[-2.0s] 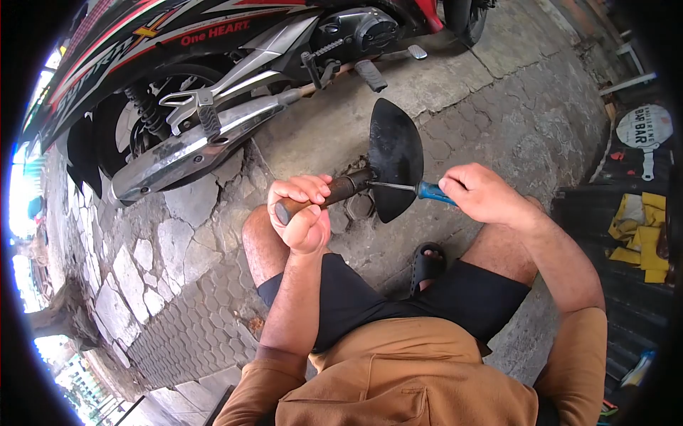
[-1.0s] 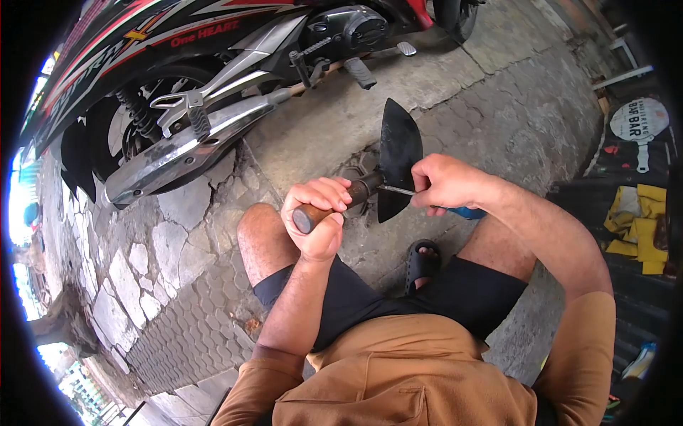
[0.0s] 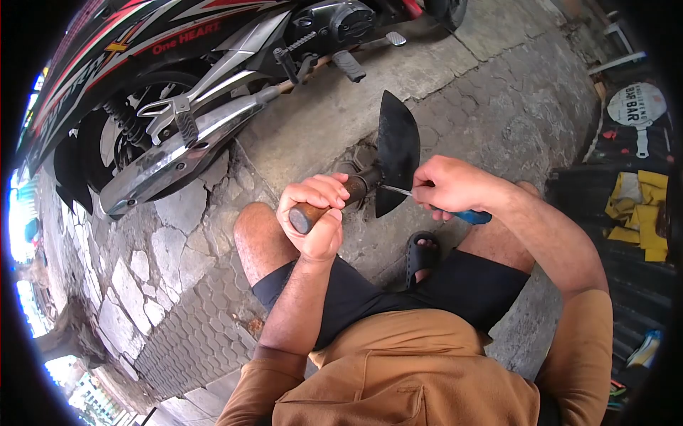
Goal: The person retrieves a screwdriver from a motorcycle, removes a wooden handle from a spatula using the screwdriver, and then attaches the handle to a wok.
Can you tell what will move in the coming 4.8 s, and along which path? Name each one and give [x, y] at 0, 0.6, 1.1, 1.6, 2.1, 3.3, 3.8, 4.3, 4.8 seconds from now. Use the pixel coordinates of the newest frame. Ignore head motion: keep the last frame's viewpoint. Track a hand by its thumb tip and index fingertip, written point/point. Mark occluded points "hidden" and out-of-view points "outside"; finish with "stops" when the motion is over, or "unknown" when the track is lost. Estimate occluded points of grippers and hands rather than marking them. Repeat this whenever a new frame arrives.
wooden wok handle: [329, 203] [330, 204] [329, 203] [328, 202] [325, 196] [325, 191] [326, 186] [331, 188] [368, 141]
blue-handled screwdriver: [438, 203] [437, 203] [435, 202] [433, 204] [431, 203] [452, 188] [410, 196] [407, 196] [404, 187]
small black wok with loop grip and gray patch: [397, 151] [397, 152] [397, 151] [396, 151] [394, 149] [392, 147] [391, 144] [394, 144] [409, 138]
right hand: [419, 194]/[424, 203] [417, 194]/[422, 202] [409, 197]/[418, 203] [410, 203]/[420, 200] [399, 195]/[408, 201] [411, 196]/[410, 181] [376, 160]/[395, 176] [380, 165]/[391, 174] [411, 150]/[417, 146]

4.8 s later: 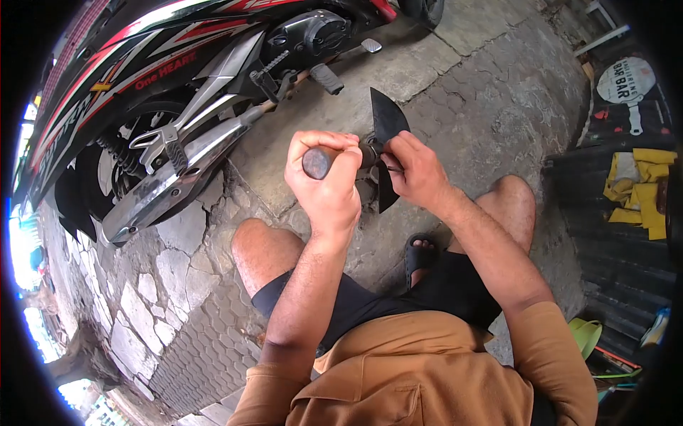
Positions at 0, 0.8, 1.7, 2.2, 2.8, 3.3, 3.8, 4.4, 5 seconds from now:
wooden wok handle: [337, 159] [304, 173] [248, 192] [271, 189] [290, 180] [296, 171] [291, 171] [82, 275] outside
blue-handled screwdriver: [385, 196] [376, 180] [420, 145] [485, 168] [497, 156] [464, 182] [448, 164] [483, 184] hidden
small black wok with loop grip and gray patch: [390, 146] [363, 174] [381, 161] [409, 159] [417, 162] stops
left hand: [349, 149]/[334, 144] [294, 157]/[278, 156] [192, 212]/[186, 210] [222, 207]/[219, 202] [247, 191]/[241, 189] [261, 189]/[249, 176] [241, 182]/[241, 177] [62, 321]/[63, 295] outside
right hand: [389, 158]/[394, 154] [366, 189]/[366, 186] [401, 147]/[402, 145] [481, 136]/[481, 137] [472, 138]/[475, 140] [461, 185]/[463, 188] [421, 150]/[425, 150] [410, 147]/[413, 153] unknown

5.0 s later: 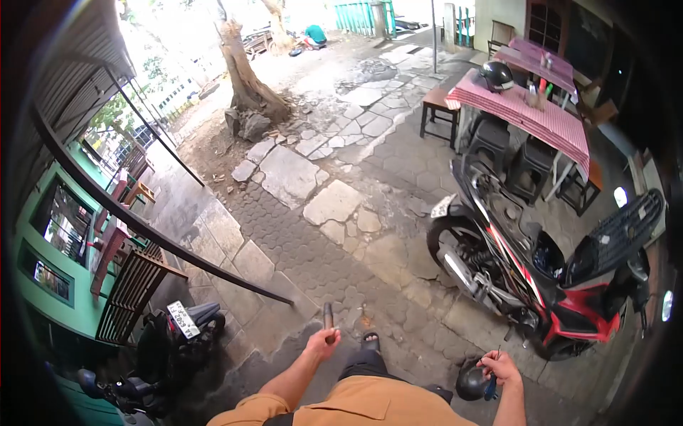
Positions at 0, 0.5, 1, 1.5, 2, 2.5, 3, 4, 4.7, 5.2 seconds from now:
wooden wok handle: [329, 322] [305, 218] [321, 181] [391, 201] [448, 311] [456, 298] [425, 307] [422, 313] [398, 325] [313, 367]
blue-handled screwdriver: [494, 376] [448, 287] [424, 203] [360, 370] outside outside [440, 408] [482, 400] hidden hidden
small black wok with loop grip and gray patch: [473, 379] [473, 379] [473, 379] [473, 379] [473, 379] [473, 379] [473, 379] [475, 378] [515, 380] [570, 396]
left hand: [333, 329]/[331, 327] [323, 236]/[314, 230] [334, 192]/[330, 188] [381, 214]/[383, 209] [441, 322]/[440, 316] [449, 309]/[447, 303] [416, 316]/[418, 316] [415, 324]/[417, 321] [393, 340]/[391, 334] [322, 377]/[317, 374]
right hand: [483, 361]/[484, 360] [433, 269]/[434, 271] [412, 188]/[413, 190] [383, 362]/[381, 364] [374, 425]/[374, 425] [447, 423]/[445, 423] [451, 401]/[447, 402] [499, 392]/[492, 395] [517, 384]/[523, 387] [578, 403]/[588, 402]

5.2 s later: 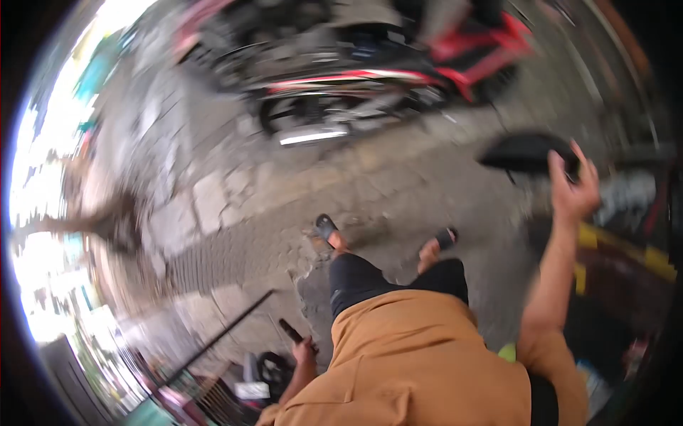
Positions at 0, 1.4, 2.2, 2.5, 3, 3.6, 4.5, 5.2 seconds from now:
wooden wok handle: [296, 335] [148, 318] [76, 216] [72, 194] [70, 171] [71, 159] [71, 157] [71, 176]
small black wok with loop grip and gray patch: [527, 154] [109, 202] [88, 171] [84, 150] [80, 130] [79, 124] [75, 135] [71, 156]
left hand: [309, 334]/[305, 336] [149, 312]/[151, 314] [77, 216]/[78, 215] [73, 193]/[74, 193] [70, 171]/[71, 169] [71, 156]/[72, 157] [71, 157]/[71, 158] [72, 174]/[72, 176]
right hand: [555, 151]/[571, 140] [86, 184]/[88, 177] [77, 153]/[80, 150] [77, 136]/[79, 132] [74, 117]/[76, 115] [76, 117]/[76, 115] [73, 131]/[73, 129] [69, 152]/[69, 150]

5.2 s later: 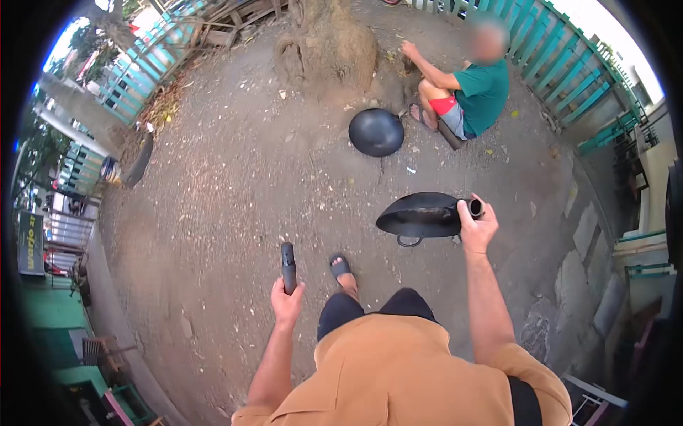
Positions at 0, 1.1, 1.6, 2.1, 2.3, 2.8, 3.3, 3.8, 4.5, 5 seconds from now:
wooden wok handle: [288, 271] [345, 145] [357, 153] [364, 151] [377, 137] [362, 90] [362, 98] [358, 77] [368, 73] [403, 93]
blue-handled screwdriver: hidden hidden [432, 161] [429, 181] [426, 174] [366, 128] [367, 108] [357, 77] [357, 104] [388, 126]
small black wok with loop grip and gray patch: [424, 215] [401, 151] [409, 172] stops
left hand: [302, 287]/[294, 287] [345, 151]/[343, 148] [359, 158]/[359, 155] [366, 158]/[365, 157] [380, 143]/[379, 143] [361, 94]/[361, 97] [366, 98]/[365, 104] [354, 78]/[353, 80] [363, 72]/[366, 69] [403, 87]/[407, 84]
right hand: [464, 203]/[474, 197] [418, 136]/[424, 141] [427, 149]/[431, 153] [430, 169]/[428, 171] [428, 163]/[424, 165] [370, 122]/[364, 126] [370, 101]/[370, 107] [355, 70]/[354, 76] [357, 97]/[355, 103] [387, 118]/[389, 124]

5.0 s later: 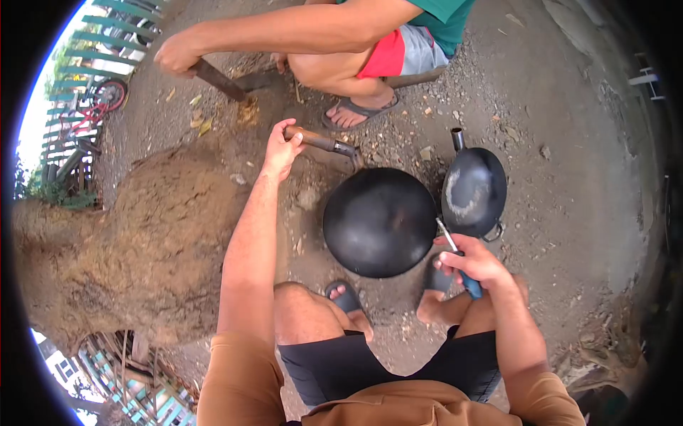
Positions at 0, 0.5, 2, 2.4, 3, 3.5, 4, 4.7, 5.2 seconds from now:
wooden wok handle: [317, 141] [334, 122] [341, 118] [344, 125] stops
blue-handled screwdriver: [459, 261] [477, 250] [384, 200] [381, 198] [380, 196] [374, 191] [383, 205] stops
left hand: [301, 135]/[293, 121] [325, 103]/[322, 92] [330, 99]/[327, 85] [336, 107]/[334, 93] [341, 113]/[337, 97] stops
right hand: [441, 259]/[439, 244] [460, 248]/[462, 223] [365, 196]/[374, 194] [359, 192]/[367, 185] [361, 189]/[369, 187] [356, 180]/[363, 184] [367, 200]/[372, 197] stops

